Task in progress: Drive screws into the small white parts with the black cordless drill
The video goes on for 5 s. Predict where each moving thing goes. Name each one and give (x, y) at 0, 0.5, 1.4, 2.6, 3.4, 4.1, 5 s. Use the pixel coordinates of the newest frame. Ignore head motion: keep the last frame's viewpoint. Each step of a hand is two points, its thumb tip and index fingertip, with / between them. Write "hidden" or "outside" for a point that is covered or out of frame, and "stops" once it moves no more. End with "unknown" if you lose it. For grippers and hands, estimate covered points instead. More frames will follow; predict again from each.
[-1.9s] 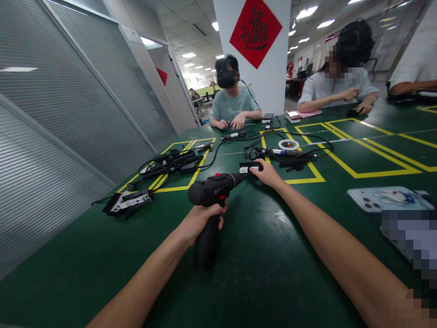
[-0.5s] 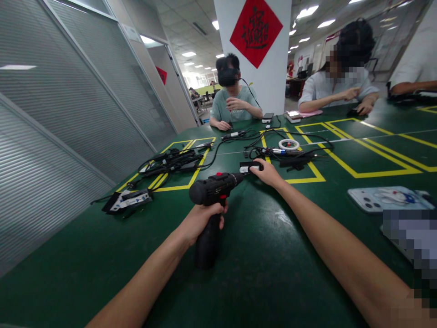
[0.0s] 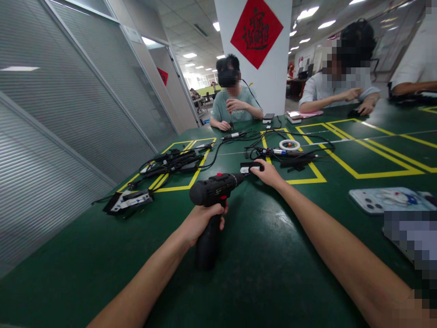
black cordless drill: (212, 204) (211, 204) (211, 204) (212, 204) (213, 213) (252, 245) (252, 246)
small white part: (245, 169) (244, 170) (245, 170) (246, 170) (247, 169) (248, 170) (255, 172)
left hand: (225, 210)/(229, 207) (225, 209)/(228, 207) (224, 209)/(228, 208) (225, 209)/(229, 205) (225, 223)/(226, 218) (238, 266)/(255, 229) (252, 180)/(254, 166)

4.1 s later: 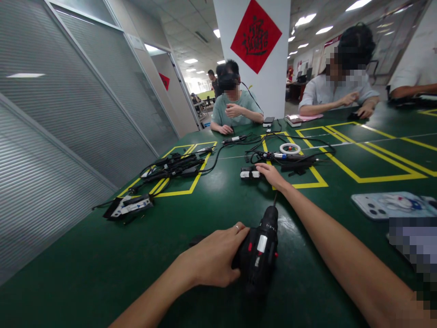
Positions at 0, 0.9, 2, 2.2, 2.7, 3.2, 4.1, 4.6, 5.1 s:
black plastic bracket: (251, 171) (256, 173) (253, 173) (253, 177) (257, 176) (253, 177) hidden hidden (111, 255)
left hand: (240, 274)/(257, 236) (253, 185)/(255, 171) (252, 181)/(251, 172) (247, 180)/(247, 166) (250, 182)/(252, 174) (252, 179)/(245, 165) unknown
right hand: (257, 168)/(254, 165) (261, 171)/(257, 168) (244, 168)/(241, 172) (253, 164)/(247, 162) (266, 166)/(264, 165) (254, 176)/(254, 176) (261, 170)/(263, 175) stops

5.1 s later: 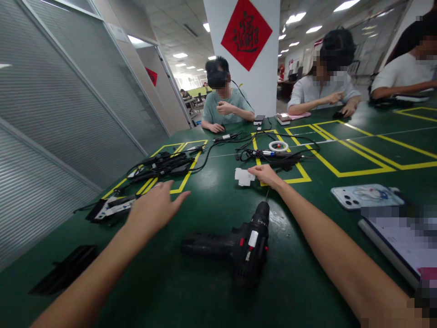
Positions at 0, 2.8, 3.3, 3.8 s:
small white part: (244, 177) hidden hidden (67, 258)

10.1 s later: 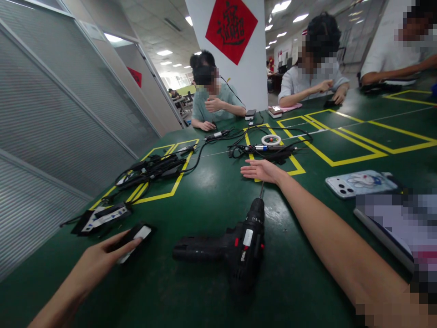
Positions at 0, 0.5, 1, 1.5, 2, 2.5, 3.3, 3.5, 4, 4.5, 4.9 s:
black cordless drill: (236, 248) (236, 248) (236, 248) (236, 248) (236, 248) (236, 248) (236, 248) (236, 248) (238, 249) (196, 212) (179, 211)
black plastic bracket: (134, 241) (232, 177) (237, 171) stops
small white part: (137, 241) (235, 180) (234, 175) stops
left hand: (146, 232)/(147, 225) (234, 183)/(234, 175) (240, 178)/(238, 169) (238, 178)/(237, 168) (237, 176)/(237, 167) (237, 176)/(236, 168) (228, 178)/(227, 168) (226, 235)/(233, 210) (227, 263)/(241, 225) (208, 218)/(211, 203) (185, 214)/(206, 196)
right hand: (250, 164)/(246, 161) (245, 163)/(243, 161) (237, 175)/(237, 171) (237, 175)/(236, 170) (238, 177)/(236, 168) (238, 180)/(236, 169) (238, 178)/(235, 167) (237, 178)/(235, 167) (247, 155)/(243, 160) (253, 152)/(247, 158) (249, 155)/(245, 161)

